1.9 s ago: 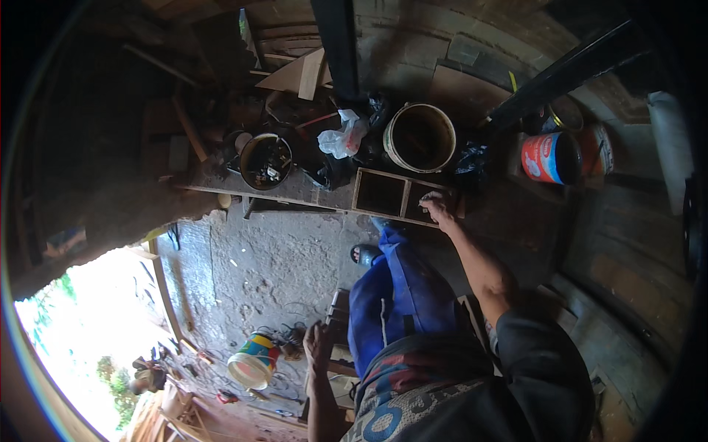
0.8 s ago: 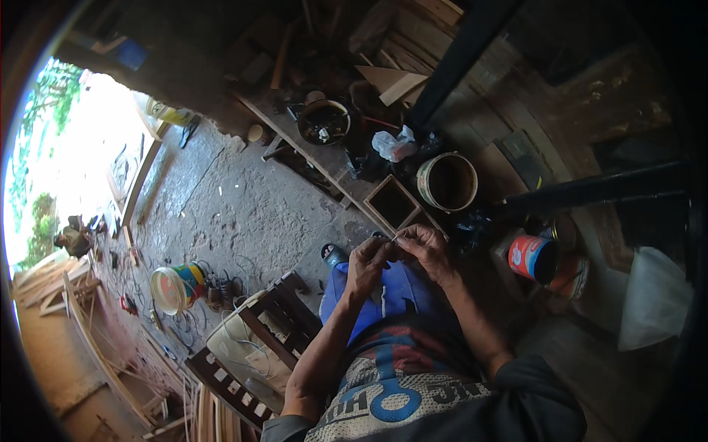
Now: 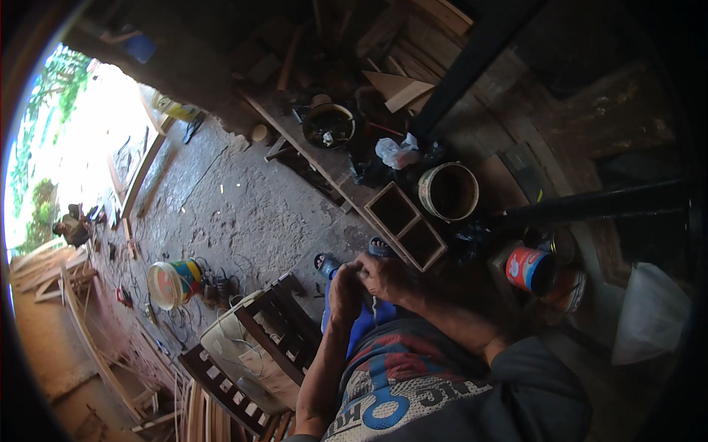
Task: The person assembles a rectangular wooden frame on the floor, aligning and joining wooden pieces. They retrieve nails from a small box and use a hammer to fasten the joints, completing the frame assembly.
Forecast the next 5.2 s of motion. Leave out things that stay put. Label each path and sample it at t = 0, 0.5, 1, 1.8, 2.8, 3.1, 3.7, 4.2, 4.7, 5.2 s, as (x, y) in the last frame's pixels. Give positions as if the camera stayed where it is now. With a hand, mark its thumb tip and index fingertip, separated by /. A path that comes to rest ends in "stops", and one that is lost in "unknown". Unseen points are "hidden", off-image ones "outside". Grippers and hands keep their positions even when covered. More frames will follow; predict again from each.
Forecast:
left hand: (357, 271)/(358, 268) (336, 292)/(343, 293) (338, 306)/(344, 308) (343, 300)/(348, 301) (340, 298)/(345, 300) (345, 290)/(350, 292) (339, 274)/(346, 277) (346, 264)/(352, 266) (320, 243)/(329, 246) (234, 263)/(237, 267)
right hand: (360, 274)/(361, 264) (420, 252)/(418, 253) (418, 254)/(419, 248) (415, 250)/(417, 247) (417, 242)/(418, 244) (420, 246)/(422, 241) (420, 239)/(421, 236) (418, 227)/(416, 231) (328, 227)/(326, 229) (225, 209)/(229, 210)

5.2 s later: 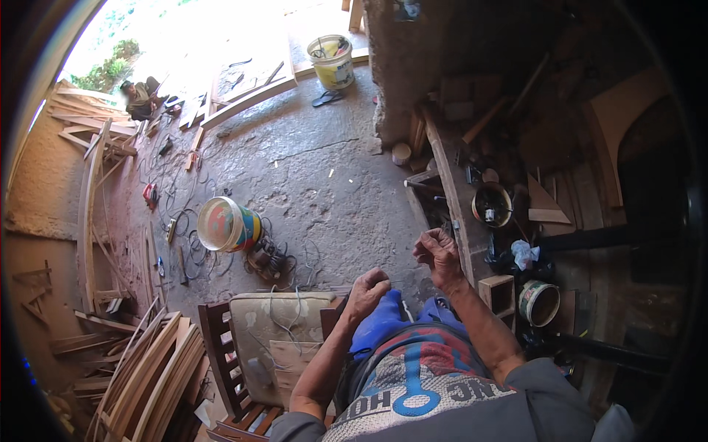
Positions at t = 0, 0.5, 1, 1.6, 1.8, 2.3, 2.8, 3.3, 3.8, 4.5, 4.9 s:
left hand: (389, 283)/(387, 287) (335, 266)/(334, 272) (384, 291)/(384, 289) (435, 304)/(426, 321) (434, 312)/(428, 321) (428, 315)/(424, 319) (427, 317)/(421, 324) (422, 317)/(420, 322) (421, 318)/(416, 324) (410, 321)/(409, 323) (413, 319)/(413, 320)
right hand: (424, 236)/(424, 238) (379, 223)/(379, 224) (471, 309)/(472, 306) (487, 333)/(487, 334) (481, 331)/(481, 331) (472, 336)/(474, 336) (473, 330)/(473, 331) (475, 334)/(475, 331) (471, 328)/(469, 330) (468, 323)/(465, 325) (466, 330)/(465, 331)

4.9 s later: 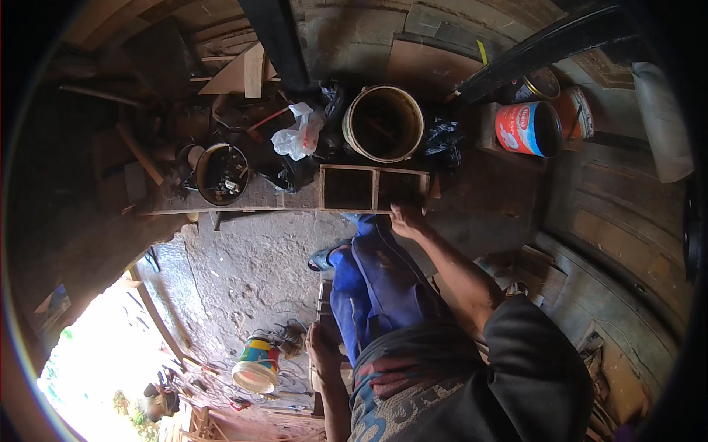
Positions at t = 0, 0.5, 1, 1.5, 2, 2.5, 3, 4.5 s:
left hand: (325, 331)/(325, 336) (331, 332)/(330, 336) (326, 332)/(326, 334) (318, 325)/(329, 336) (313, 317)/(326, 320) (300, 320)/(313, 321) (248, 354)/(260, 351) (178, 386)/(179, 384)
right hand: (391, 213)/(393, 213) (387, 204)/(390, 204) (399, 196)/(402, 196) (405, 181)/(406, 185) (413, 169)/(420, 162) (405, 170)/(409, 157) (313, 219)/(308, 215) (175, 380)/(178, 373)

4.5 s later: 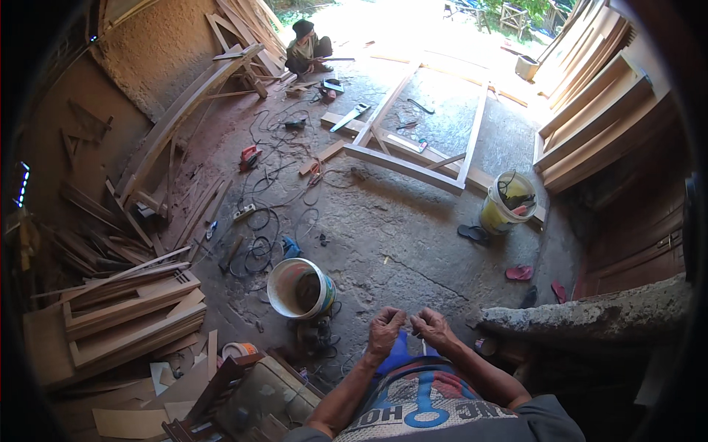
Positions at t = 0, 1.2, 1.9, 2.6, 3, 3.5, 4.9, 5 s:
small metal nails: (406, 319) (368, 199) hidden hidden hidden hidden (369, 146) (370, 142)
left hand: (401, 311)/(402, 315) (373, 203)/(377, 201) (344, 178)/(349, 177) (339, 180)/(342, 180) (327, 214)/(328, 215) (322, 247)/(328, 248) (366, 140)/(367, 143) (364, 136)/(366, 139)
right hand: (412, 318)/(415, 325) (367, 188)/(367, 191) (338, 164)/(347, 168) (337, 168)/(346, 171) (318, 207)/(331, 203) (341, 234)/(338, 235) (466, 192)/(464, 195) (458, 203)/(456, 206)

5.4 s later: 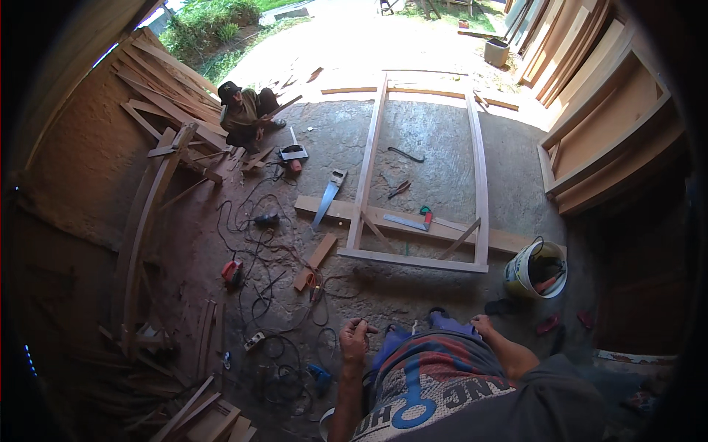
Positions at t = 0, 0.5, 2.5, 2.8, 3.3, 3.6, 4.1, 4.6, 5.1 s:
hammer with green handle: hidden hidden (407, 74) (407, 74) (403, 77) (406, 80) (406, 55) (418, 76) (436, 115)
left hand: (366, 320)/(368, 321) (367, 310)/(369, 311) (392, 133)/(391, 134) (417, 153)/(417, 157) (433, 118)/(435, 120) (468, 104)/(471, 105) (511, 142)/(513, 146) (505, 148)/(505, 149) (529, 167)/(529, 168)
right hand: (470, 322)/(472, 321) (479, 310)/(480, 309) (484, 127)/(484, 131) (449, 101)/(451, 105) (423, 91)/(421, 91) (423, 94)/(422, 93) (422, 67)/(420, 69) (416, 88)/(419, 86) (441, 125)/(442, 121)

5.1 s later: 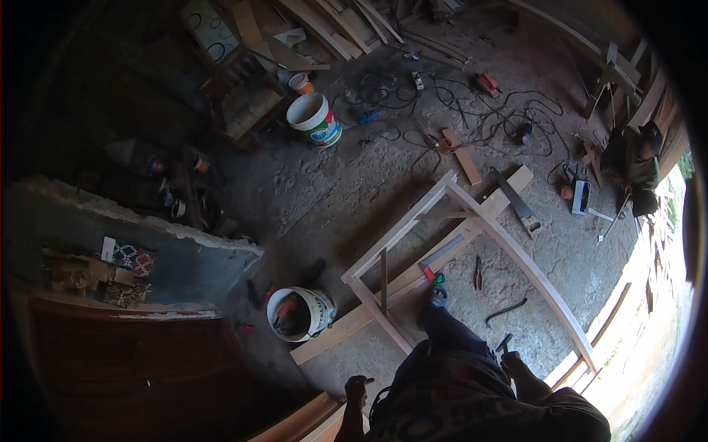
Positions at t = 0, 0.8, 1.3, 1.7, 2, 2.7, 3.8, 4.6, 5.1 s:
hammer with green handle: (506, 349) (474, 309) (371, 308) (335, 264) (290, 270) (327, 302) (393, 312) stops
small metal nails: hidden hidden hidden (348, 162) (334, 168) (361, 208) hidden hidden (391, 310)
left hand: (364, 376)/(364, 376) (324, 242)/(324, 246) (336, 149)/(335, 152) (353, 158)/(353, 159) (338, 165)/(339, 166) (366, 206)/(366, 207) (399, 284)/(402, 281) (399, 285)/(401, 283) (393, 309)/(394, 310)
right hand: (498, 353)/(500, 357) (474, 319)/(473, 325) (367, 328)/(361, 332) (333, 276)/(332, 279) (289, 273)/(286, 273) (325, 303)/(324, 310) (396, 320)/(402, 320) (392, 316)/(394, 316) (380, 324)/(386, 330)

